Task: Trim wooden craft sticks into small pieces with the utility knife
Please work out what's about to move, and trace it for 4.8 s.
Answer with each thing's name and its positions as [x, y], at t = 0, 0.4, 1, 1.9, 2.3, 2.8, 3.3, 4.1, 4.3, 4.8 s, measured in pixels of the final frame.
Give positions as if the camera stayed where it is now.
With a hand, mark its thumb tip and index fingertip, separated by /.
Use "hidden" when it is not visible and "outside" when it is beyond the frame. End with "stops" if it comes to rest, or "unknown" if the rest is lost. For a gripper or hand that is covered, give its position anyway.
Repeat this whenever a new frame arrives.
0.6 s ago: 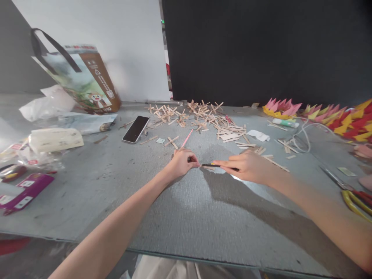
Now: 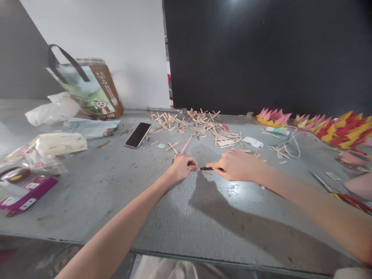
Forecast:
yellow and black utility knife: [214, 168] [206, 167] [222, 164] [219, 167] [219, 167] [218, 168] [214, 172] stops
wooden craft stick: [202, 171] [197, 167] [202, 151] [200, 154] [199, 155] [198, 154] [197, 156] stops
left hand: [195, 168]/[196, 170] [195, 164]/[195, 166] [197, 159]/[198, 152] [203, 159]/[203, 155] [203, 159]/[201, 154] [203, 160]/[200, 155] [202, 165]/[201, 157] stops
right hand: [218, 166]/[209, 167] [213, 164]/[212, 167] [228, 167]/[220, 160] [222, 168]/[215, 161] [223, 171]/[216, 162] [223, 172]/[215, 162] [219, 178]/[211, 165] stops

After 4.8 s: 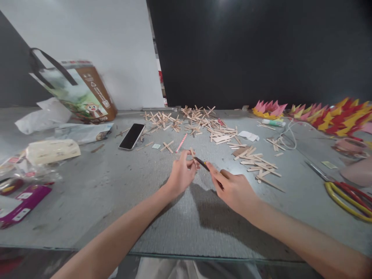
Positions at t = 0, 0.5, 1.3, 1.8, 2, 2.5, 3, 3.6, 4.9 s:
yellow and black utility knife: [209, 170] [213, 167] [213, 165] [214, 164] [215, 163] [215, 165] [212, 179] [210, 172] [209, 168]
wooden craft stick: [193, 157] [192, 156] [192, 153] [193, 155] [194, 153] [200, 160] [206, 167] [206, 168] [189, 154]
left hand: [197, 162]/[195, 157] [200, 161]/[194, 157] [198, 159]/[194, 153] [200, 160]/[197, 152] [200, 161]/[198, 151] [206, 167]/[203, 158] [213, 184]/[211, 168] [214, 178]/[211, 171] [196, 159]/[188, 153]
right hand: [214, 176]/[207, 164] [215, 171]/[208, 162] [217, 169]/[210, 160] [217, 168]/[209, 160] [217, 164]/[210, 158] [211, 170]/[209, 164] [208, 177]/[204, 173] [212, 174]/[206, 171] [211, 174]/[202, 161]

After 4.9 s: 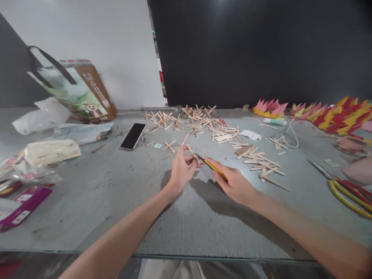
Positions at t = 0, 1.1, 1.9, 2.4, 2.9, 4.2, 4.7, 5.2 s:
left hand: [199, 158]/[192, 152] [199, 161]/[199, 152] [200, 159]/[198, 150] [199, 160]/[201, 150] [197, 159]/[201, 148] [199, 154]/[193, 155] [199, 156]/[194, 157] [199, 158]/[197, 153]

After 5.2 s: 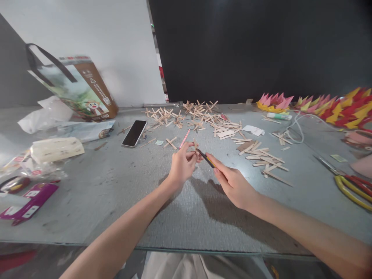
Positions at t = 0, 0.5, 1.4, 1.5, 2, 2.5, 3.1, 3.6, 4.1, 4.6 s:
yellow and black utility knife: [212, 164] [212, 163] [209, 166] [209, 166] [210, 167] [213, 166] [216, 165] [218, 162] [221, 165] [221, 173]
wooden craft stick: [195, 148] [196, 148] [193, 148] [193, 148] [193, 149] [192, 150] [194, 148] [193, 147] [204, 154] [208, 158]
left hand: [200, 154]/[198, 149] [201, 154]/[198, 149] [196, 156]/[197, 150] [196, 156]/[197, 151] [196, 157]/[198, 152] [194, 158]/[198, 155] [195, 158]/[199, 154] [198, 153]/[195, 151] [212, 165]/[205, 161] [217, 180]/[210, 165]
right hand: [215, 170]/[207, 155] [216, 171]/[208, 155] [213, 173]/[205, 158] [212, 174]/[205, 158] [213, 173]/[205, 158] [216, 168]/[207, 156] [218, 163]/[207, 154] [220, 163]/[209, 157] [214, 167]/[214, 163] [216, 169]/[209, 166]

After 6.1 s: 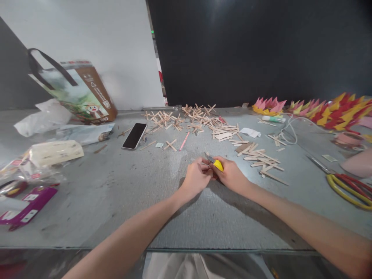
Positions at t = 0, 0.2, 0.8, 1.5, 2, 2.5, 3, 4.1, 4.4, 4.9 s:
yellow and black utility knife: [218, 164] [220, 166] [219, 168] [218, 166] [225, 159] [221, 169] [226, 167] [219, 171] [219, 169] [217, 174]
wooden craft stick: [209, 164] [210, 163] [211, 167] [207, 165] [210, 169] [207, 169] [204, 158] [209, 165] hidden hidden
left hand: [212, 173]/[210, 167] [213, 173]/[211, 165] [209, 162]/[211, 161] [202, 168]/[207, 165] [212, 174]/[215, 175] [211, 170]/[212, 173] [210, 163]/[211, 169] [212, 177]/[212, 179] unknown
right hand: [212, 166]/[210, 164] [215, 167]/[213, 164] [216, 170]/[212, 167] [219, 169]/[214, 165] [221, 159]/[219, 156] [210, 169]/[215, 173] [214, 165]/[214, 170] [215, 170]/[213, 171] [219, 169]/[213, 168] [217, 170]/[215, 173]

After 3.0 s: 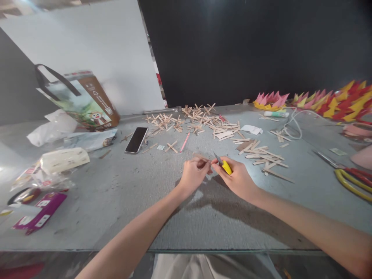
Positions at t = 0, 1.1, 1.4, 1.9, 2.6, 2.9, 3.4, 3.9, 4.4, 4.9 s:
yellow and black utility knife: [226, 167] [219, 171] [220, 169] [218, 174] [215, 177] [217, 173] [230, 157] [232, 155] [235, 153] [224, 173]
wooden craft stick: [203, 158] [209, 165] hidden hidden hidden hidden [207, 151] [208, 149] [212, 156] [204, 156]
left hand: [210, 163]/[211, 169] [213, 177]/[213, 179] unknown
right hand: [213, 165]/[215, 170] [216, 170]/[213, 171] [219, 169]/[214, 168] [218, 170]/[216, 173] [219, 170]/[218, 174] [221, 167]/[220, 171] [222, 157]/[226, 162] [219, 156]/[217, 155] [221, 153]/[223, 159] [221, 171]/[218, 171]

